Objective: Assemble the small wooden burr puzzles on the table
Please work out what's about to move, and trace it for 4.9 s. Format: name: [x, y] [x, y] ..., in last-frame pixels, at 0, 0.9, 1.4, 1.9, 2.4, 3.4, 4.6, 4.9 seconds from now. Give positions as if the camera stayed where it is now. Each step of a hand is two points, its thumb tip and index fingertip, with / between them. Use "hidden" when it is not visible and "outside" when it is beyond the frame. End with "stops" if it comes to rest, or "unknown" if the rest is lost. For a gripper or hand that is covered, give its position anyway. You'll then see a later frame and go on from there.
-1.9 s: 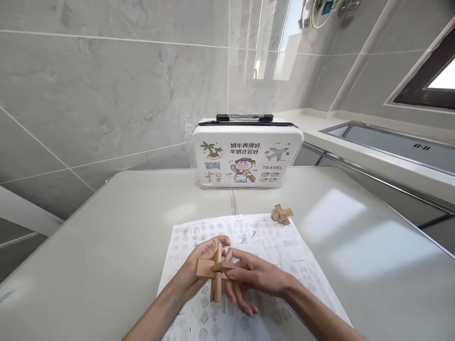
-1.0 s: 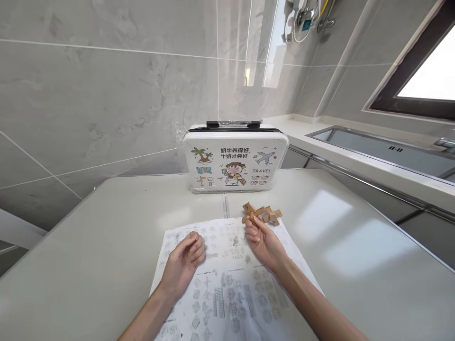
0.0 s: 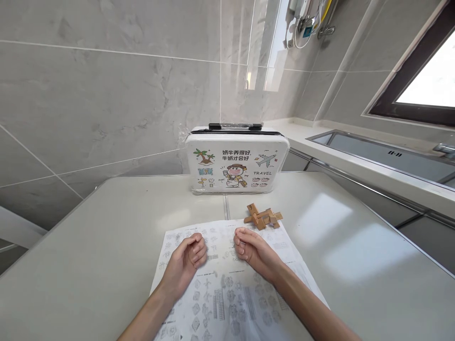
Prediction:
light notched-block wooden burr puzzle: [272, 218] [272, 218] [272, 218] [272, 218] [272, 219] [245, 225] [217, 248] [222, 241]
left hand: [200, 236]/[194, 248] [200, 236]/[193, 249] [199, 237]/[193, 248] [198, 237]/[192, 248] [198, 237]/[192, 248] [209, 243]/[212, 248] [228, 267]/[218, 241] [223, 260]/[215, 239]
right hand: [238, 233]/[240, 237] [237, 234]/[240, 238] [237, 234]/[239, 238] [248, 224]/[252, 237] [275, 213]/[274, 221] [240, 234]/[235, 248] [224, 253]/[223, 252] [231, 243]/[229, 240]

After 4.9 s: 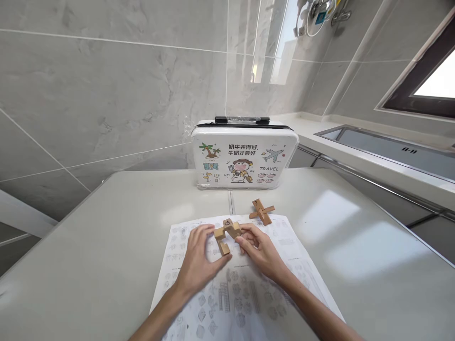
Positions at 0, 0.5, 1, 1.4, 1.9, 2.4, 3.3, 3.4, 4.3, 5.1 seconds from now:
light notched-block wooden burr puzzle: [227, 235] [226, 230] [220, 239] [217, 235] [220, 238] [221, 246] hidden hidden [180, 232] [180, 232]
left hand: [228, 253]/[220, 233] [220, 241]/[221, 231] [212, 232]/[214, 236] [203, 234]/[200, 240] [220, 256]/[217, 235] [228, 256]/[231, 233] [191, 231]/[197, 218] [191, 231]/[196, 217] [209, 260]/[217, 272] [208, 265]/[217, 276]
right hand: [236, 237]/[234, 233] [236, 236]/[232, 233] [229, 257]/[225, 256] [239, 240]/[245, 245] [236, 246]/[241, 248] [230, 250]/[224, 245] [235, 248]/[228, 247] [235, 248]/[228, 247] [243, 235]/[241, 226] [252, 226]/[260, 205]

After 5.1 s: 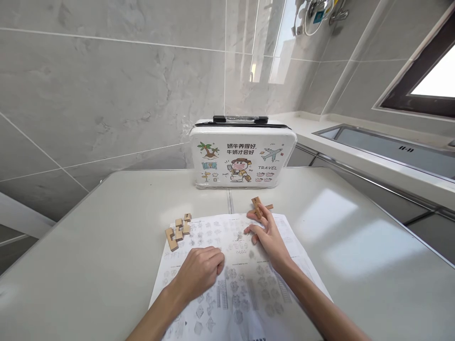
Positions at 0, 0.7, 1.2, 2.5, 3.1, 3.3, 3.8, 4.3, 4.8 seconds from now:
darker flat-slat wooden cross puzzle: [260, 209] [248, 210] [232, 233] [224, 244] [218, 234] [213, 231] [215, 232] [217, 234] [226, 244]
left hand: [207, 264]/[216, 275] [208, 255]/[216, 268] [224, 247]/[214, 222] [234, 268]/[221, 227] [220, 244]/[220, 225] [204, 231]/[217, 226] [201, 230]/[220, 229] [206, 231]/[225, 231] [223, 257]/[224, 227]
right hand: [251, 225]/[259, 204] [251, 220]/[248, 219] [243, 232]/[241, 238] [236, 238]/[230, 235] [246, 222]/[245, 220] [240, 228]/[241, 225] [235, 241]/[233, 234] [236, 240]/[233, 234] [229, 256]/[220, 236]

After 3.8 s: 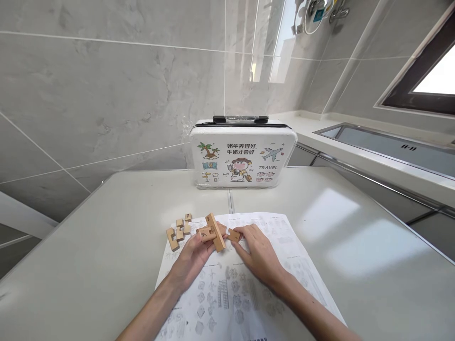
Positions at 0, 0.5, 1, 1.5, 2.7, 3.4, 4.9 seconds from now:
darker flat-slat wooden cross puzzle: [215, 232] [218, 234] [226, 244] [227, 242] [230, 242] [233, 236] [226, 247]
left hand: [201, 230]/[221, 229] [206, 231]/[225, 231] [223, 257]/[224, 227] [224, 263]/[226, 232] [233, 272]/[226, 227] [224, 238]/[230, 236] [229, 256]/[222, 256]
right hand: [236, 241]/[233, 234] [237, 240]/[234, 234] [229, 256]/[221, 236] [232, 249]/[224, 234] [234, 243]/[227, 240] [236, 240]/[232, 249] [241, 231]/[232, 230]

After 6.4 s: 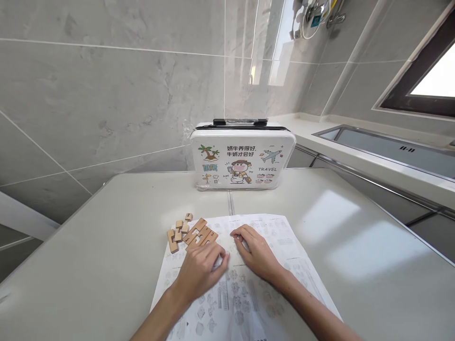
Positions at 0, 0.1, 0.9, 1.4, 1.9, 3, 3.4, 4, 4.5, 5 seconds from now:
light notched-block wooden burr puzzle: [178, 233] [178, 233] [178, 233] [178, 233] [178, 233] [178, 233] [178, 233] [186, 229] [182, 228] [183, 224]
left hand: [225, 254]/[223, 262] [231, 266]/[226, 277] [232, 268]/[223, 284] [232, 268]/[223, 283] [232, 269]/[223, 284] [231, 266]/[224, 280] [225, 255]/[217, 270] [194, 230]/[193, 232] [194, 229]/[186, 214] [190, 225]/[188, 215]
right hand: [239, 239]/[232, 238] [239, 239]/[232, 240] [238, 243]/[231, 245] stops

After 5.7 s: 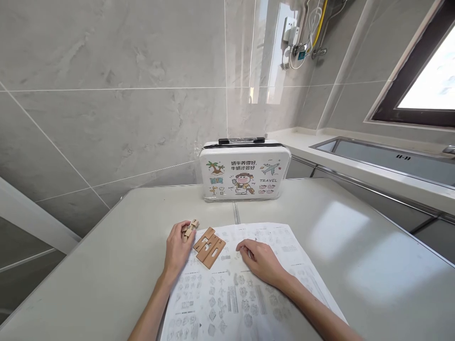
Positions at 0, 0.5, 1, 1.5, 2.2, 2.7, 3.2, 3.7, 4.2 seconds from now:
light notched-block wooden burr puzzle: [190, 230] [236, 247] [243, 248] [239, 257] [242, 243] [237, 249] [239, 250] [240, 255] [242, 249]
left hand: [193, 229]/[191, 224] [241, 248]/[242, 234] [254, 266]/[250, 238] [241, 279]/[227, 262] [239, 241]/[239, 238] [252, 258]/[241, 236] [250, 256]/[243, 236] [237, 243]/[242, 241] [253, 261]/[242, 237]
right hand: [245, 250]/[238, 254] [245, 236]/[242, 234] [252, 226]/[252, 236] [259, 221]/[257, 229] [253, 229]/[252, 238] [243, 245]/[247, 247] [243, 243]/[245, 239] [242, 246]/[244, 246] [247, 236]/[247, 237]

